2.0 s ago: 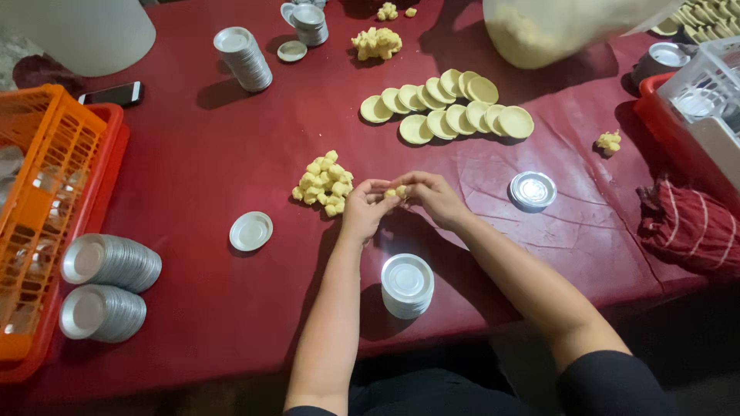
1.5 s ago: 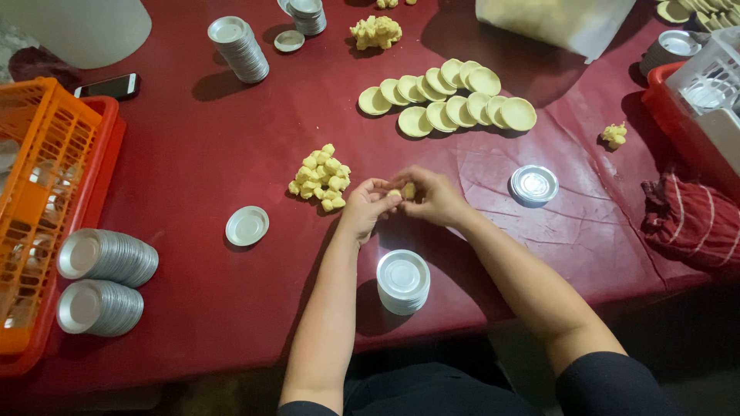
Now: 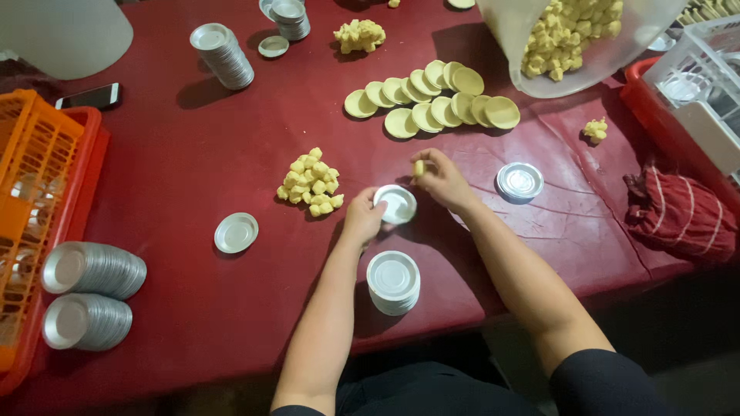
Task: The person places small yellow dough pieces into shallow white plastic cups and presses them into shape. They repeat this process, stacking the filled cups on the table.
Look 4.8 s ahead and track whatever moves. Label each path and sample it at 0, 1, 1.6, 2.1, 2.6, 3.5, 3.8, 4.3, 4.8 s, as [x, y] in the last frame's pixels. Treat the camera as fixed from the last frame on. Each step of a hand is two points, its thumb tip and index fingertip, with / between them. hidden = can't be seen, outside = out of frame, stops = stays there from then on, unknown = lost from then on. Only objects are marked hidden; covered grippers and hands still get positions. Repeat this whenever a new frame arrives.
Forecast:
yellow dough piece: [419, 169] [387, 198] [393, 205] [398, 208] stops
right hand: [422, 176]/[409, 161] [398, 188]/[396, 190] [393, 195]/[400, 189] [396, 192]/[403, 190] [395, 193]/[402, 191] [399, 189]/[406, 191] stops

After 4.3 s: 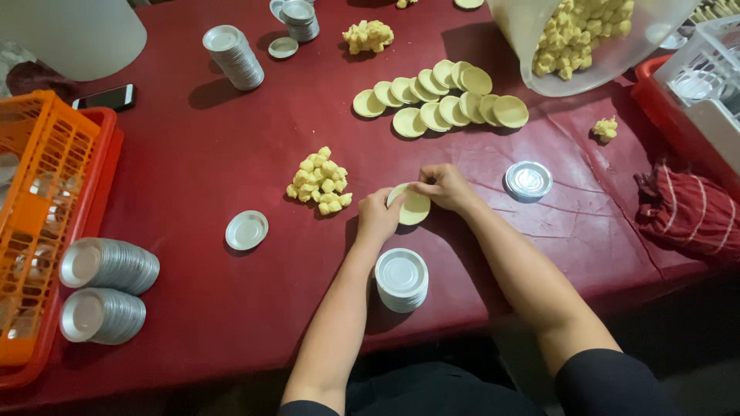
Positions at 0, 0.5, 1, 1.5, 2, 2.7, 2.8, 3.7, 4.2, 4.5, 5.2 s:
shallow silver-white tart cup: [409, 205] [410, 206] [413, 205] [418, 199] [424, 151] stops
yellow dough piece: [410, 206] [411, 207] [414, 207] [419, 199] [424, 151] stops
shallow silver-white tart cup: [401, 273] [401, 273] [401, 273] [401, 273] [401, 273] [401, 273] [401, 273] [401, 273] [401, 273] [401, 273] [414, 214]
yellow dough piece: hidden hidden hidden hidden hidden [377, 197] [377, 193] [401, 194] [411, 202] [418, 194] [434, 174]
left hand: [403, 192]/[401, 190] [401, 191]/[404, 192] [401, 192]/[405, 193] [407, 195]/[412, 192] [349, 209]/[329, 190] [370, 203]/[356, 188] [372, 201]/[361, 184] [408, 199]/[395, 180] [393, 208]/[394, 197] [356, 193]/[353, 192] [407, 210]/[412, 209]
right hand: [411, 186]/[417, 188] [410, 190]/[417, 189] [409, 189]/[416, 187] [433, 161]/[397, 182] [419, 160]/[430, 137] [377, 211]/[378, 196] [385, 202]/[381, 195] [396, 203]/[399, 182] [400, 212]/[401, 205] [420, 189]/[413, 189] [431, 174]/[421, 172]

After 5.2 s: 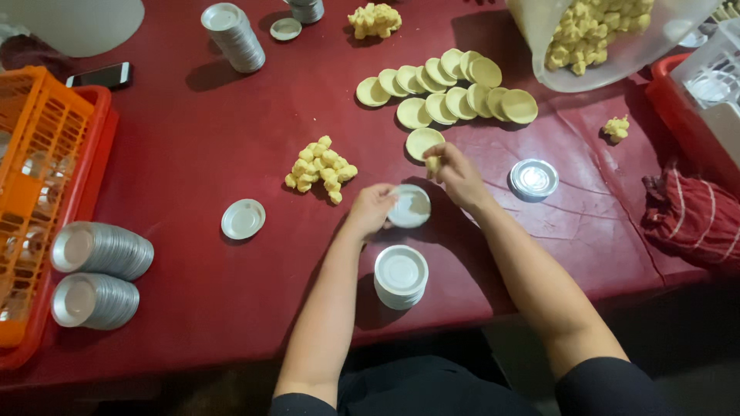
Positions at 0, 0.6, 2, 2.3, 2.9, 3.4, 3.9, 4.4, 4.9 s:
shallow silver-white tart cup: [408, 206] [397, 189] [406, 202] [408, 200] [409, 201] stops
yellow dough piece: [432, 165] [398, 187] [410, 203] [412, 201] [412, 203] [414, 203] stops
left hand: [404, 201]/[409, 199] [406, 185]/[397, 181] [401, 182]/[403, 180] [402, 185]/[403, 180] [405, 185]/[405, 180] [404, 185]/[406, 182] [407, 187]/[405, 183] [407, 186]/[404, 186] [405, 185]/[407, 189]
right hand: [430, 165]/[419, 163] [396, 204]/[399, 168] [407, 187]/[416, 187] [410, 183]/[420, 186] stops

